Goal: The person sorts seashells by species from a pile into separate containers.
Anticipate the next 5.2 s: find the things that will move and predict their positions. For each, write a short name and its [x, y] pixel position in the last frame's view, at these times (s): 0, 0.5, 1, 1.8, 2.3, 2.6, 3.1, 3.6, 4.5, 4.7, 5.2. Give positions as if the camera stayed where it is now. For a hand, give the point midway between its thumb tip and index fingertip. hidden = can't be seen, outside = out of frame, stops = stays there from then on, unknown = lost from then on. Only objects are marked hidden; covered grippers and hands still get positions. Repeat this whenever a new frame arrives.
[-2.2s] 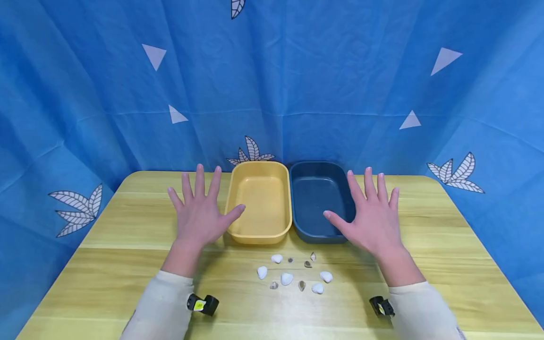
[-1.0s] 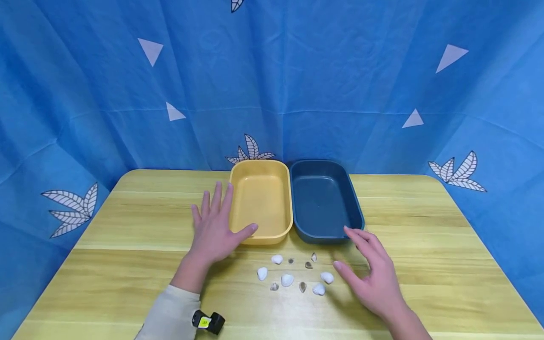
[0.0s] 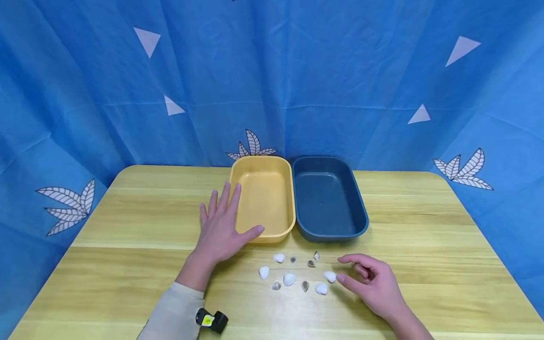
white clam shell: [330, 277] [331, 276] [330, 278] [331, 278] [331, 276] [333, 274] [331, 263] [323, 243] [298, 207] [292, 202] [281, 190]
right hand: [340, 268] [332, 275] [329, 280] [331, 280] [332, 279] [334, 276] [332, 264] [325, 246] [300, 210] [294, 204] [283, 191]

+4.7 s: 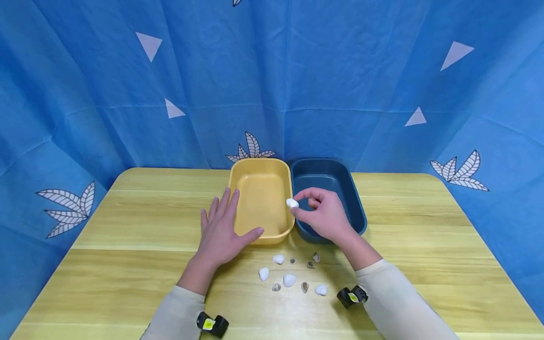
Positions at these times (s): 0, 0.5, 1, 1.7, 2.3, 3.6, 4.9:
white clam shell: [292, 203] [281, 191] [273, 185] [273, 189] [274, 215] stops
right hand: [293, 205] [282, 192] [275, 187] [274, 190] [275, 191] [298, 235] [329, 282]

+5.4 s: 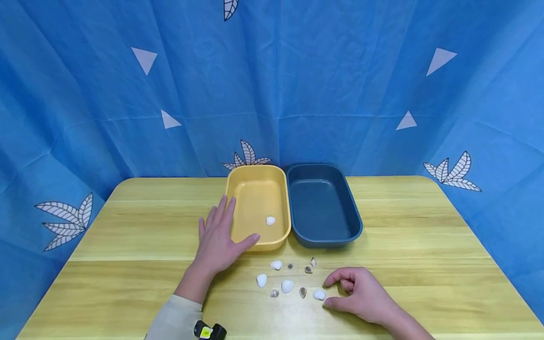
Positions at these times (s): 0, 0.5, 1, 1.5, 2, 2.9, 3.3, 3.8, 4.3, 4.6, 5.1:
white clam shell: [320, 295] [320, 295] [319, 295] [320, 295] [323, 291] [318, 266] [312, 245] [297, 220] [284, 201] [276, 193] [270, 189]
right hand: [326, 294] [323, 297] [322, 297] [323, 297] [325, 294] [322, 267] [315, 247] [301, 222] [287, 202] [279, 194] [274, 191]

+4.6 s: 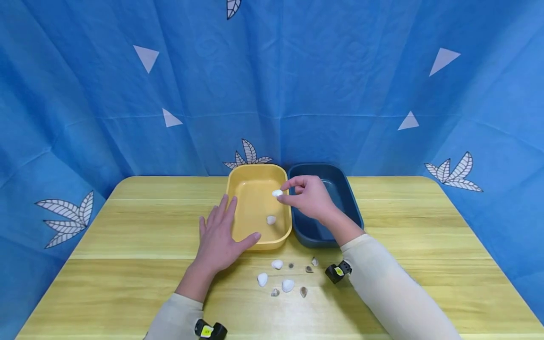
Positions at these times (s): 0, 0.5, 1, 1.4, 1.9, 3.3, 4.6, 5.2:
white clam shell: [277, 193] [271, 189] [273, 189] [272, 190] [277, 204] stops
right hand: [280, 194] [275, 190] [277, 190] [277, 191] [278, 191] [283, 230] [290, 281] [290, 284]

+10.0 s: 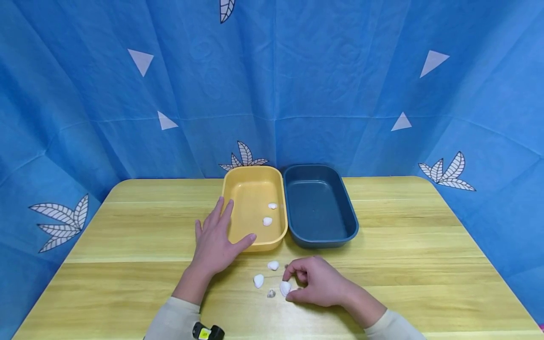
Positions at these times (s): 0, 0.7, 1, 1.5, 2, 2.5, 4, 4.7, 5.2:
white clam shell: [285, 288] [286, 287] [286, 283] [281, 270] [276, 233] [265, 202] [256, 190] [255, 214] [255, 214]
right hand: [288, 289] [288, 286] [287, 282] [284, 269] [279, 234] [269, 203] [259, 190] [260, 192] [265, 199]

